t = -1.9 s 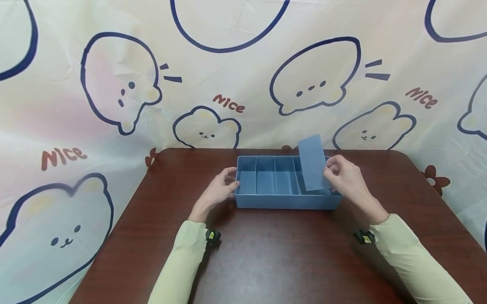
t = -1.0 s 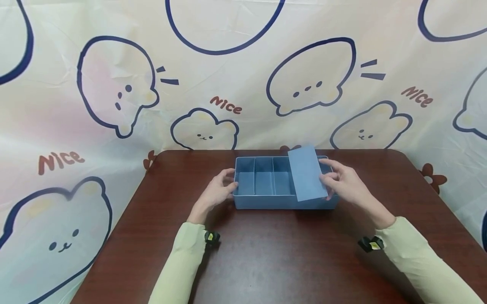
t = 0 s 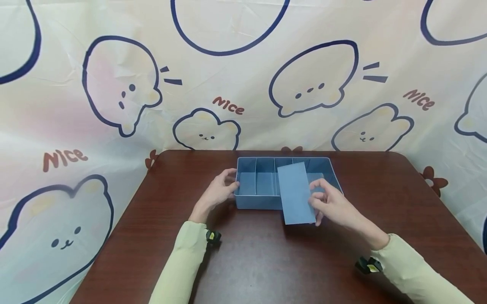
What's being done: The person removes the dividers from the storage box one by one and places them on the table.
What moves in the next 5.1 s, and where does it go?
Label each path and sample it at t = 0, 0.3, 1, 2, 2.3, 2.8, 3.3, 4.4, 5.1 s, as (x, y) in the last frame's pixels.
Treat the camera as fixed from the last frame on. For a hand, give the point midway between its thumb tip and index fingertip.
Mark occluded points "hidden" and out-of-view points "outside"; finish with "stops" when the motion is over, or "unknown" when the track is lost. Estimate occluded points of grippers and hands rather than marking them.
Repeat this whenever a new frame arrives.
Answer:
blue plastic divider: (296, 193) (293, 203) (287, 221) (277, 231) (275, 232) (274, 238) (273, 241) (264, 245) (259, 245)
right hand: (303, 196) (301, 205) (294, 222) (284, 232) (281, 232) (280, 234) (277, 237) (267, 244) (265, 243)

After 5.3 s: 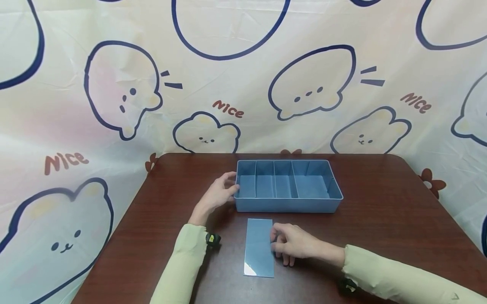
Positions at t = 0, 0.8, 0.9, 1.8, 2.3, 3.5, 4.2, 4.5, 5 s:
right hand: (266, 245) (271, 229) (271, 227) (278, 195) (285, 180) (291, 172) (288, 174) stops

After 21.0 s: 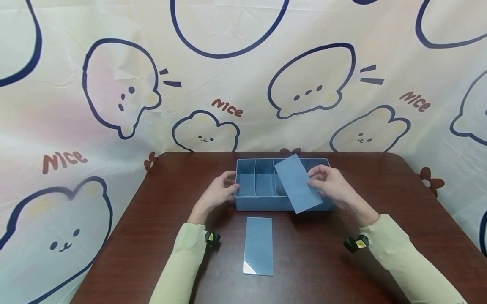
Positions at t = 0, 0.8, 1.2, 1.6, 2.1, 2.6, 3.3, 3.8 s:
blue plastic divider: (298, 183) (297, 190) (297, 198) (298, 202) (300, 209) (300, 210) (304, 215) (303, 217)
right hand: (303, 179) (303, 186) (302, 194) (304, 199) (305, 204) (306, 206) (309, 212) (309, 217)

